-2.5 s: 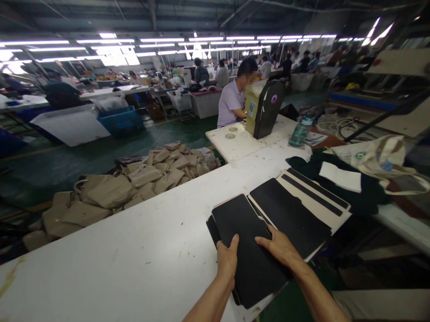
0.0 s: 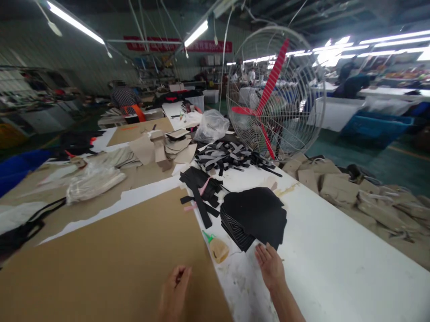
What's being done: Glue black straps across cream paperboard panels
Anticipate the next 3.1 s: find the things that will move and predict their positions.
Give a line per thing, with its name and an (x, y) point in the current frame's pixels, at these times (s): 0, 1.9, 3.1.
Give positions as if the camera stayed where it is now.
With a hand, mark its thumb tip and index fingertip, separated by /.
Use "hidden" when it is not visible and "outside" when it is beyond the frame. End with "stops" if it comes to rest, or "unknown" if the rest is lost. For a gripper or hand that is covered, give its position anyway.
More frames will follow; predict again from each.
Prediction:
stack of black fabric sheets: (254, 216) (258, 204) (260, 206)
left hand: (189, 267)/(188, 278) (247, 205)/(243, 189) (251, 203)/(245, 193)
right hand: (268, 244)/(265, 246) (256, 216)/(257, 218) (260, 211)/(256, 216)

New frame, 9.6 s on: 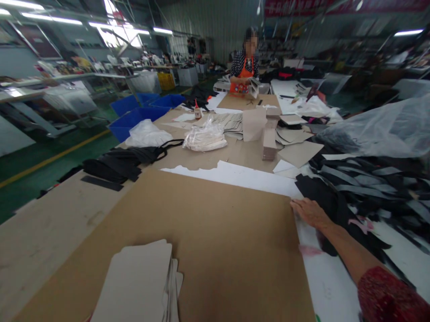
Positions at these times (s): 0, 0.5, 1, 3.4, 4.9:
stack of cream paperboard panels: (138, 284) outside outside outside hidden
cream paperboard panel: hidden outside outside (267, 198) (263, 201)
cream paperboard panel: hidden hidden hidden (140, 316) (258, 218)

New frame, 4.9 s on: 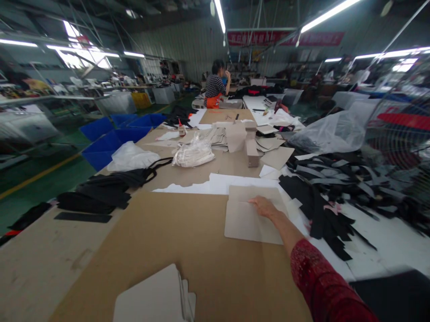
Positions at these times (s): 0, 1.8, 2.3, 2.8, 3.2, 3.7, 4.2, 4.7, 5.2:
stack of cream paperboard panels: hidden hidden (155, 312) outside outside outside outside outside outside
cream paperboard panel: (255, 221) (251, 276) (260, 253) (260, 255) (247, 277) stops
cream paperboard panel: (148, 297) (148, 297) (148, 297) (148, 297) (148, 297) outside (258, 316) (266, 307) outside
right hand: (251, 207)/(251, 202) (252, 238)/(245, 236) (257, 227)/(251, 225) (250, 236)/(248, 225) outside/(198, 312) outside (267, 274)/(259, 263) (265, 268)/(256, 253) outside

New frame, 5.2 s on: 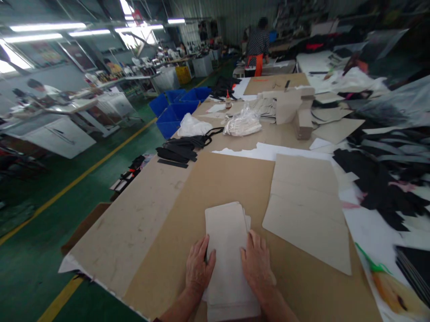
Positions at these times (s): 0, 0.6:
cream paperboard panel: (227, 253) (279, 263)
right hand: (246, 247)/(245, 235) (290, 243)/(280, 239)

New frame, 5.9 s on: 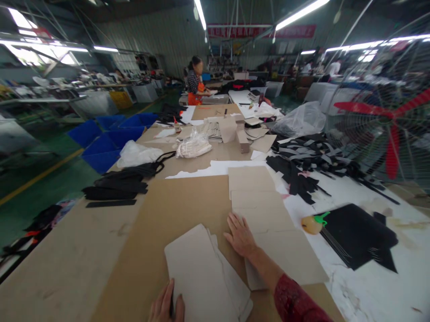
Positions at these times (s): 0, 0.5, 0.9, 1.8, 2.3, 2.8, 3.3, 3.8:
stack of cream paperboard panels: hidden (204, 303) (203, 288) (207, 297) (205, 300) (152, 314) (149, 305) (147, 264)
cream paperboard panel: (198, 276) (198, 276) (188, 306) (299, 302) (308, 306) stops
cream paperboard panel: hidden hidden hidden (204, 298) (204, 298) (204, 298) outside (146, 316)
right hand: (228, 234)/(228, 218) (221, 272)/(221, 259) (217, 285)/(214, 286) (296, 274)/(290, 273) (229, 271)/(228, 255) (173, 294)/(179, 270) (163, 301)/(168, 296) (171, 306)/(175, 293)

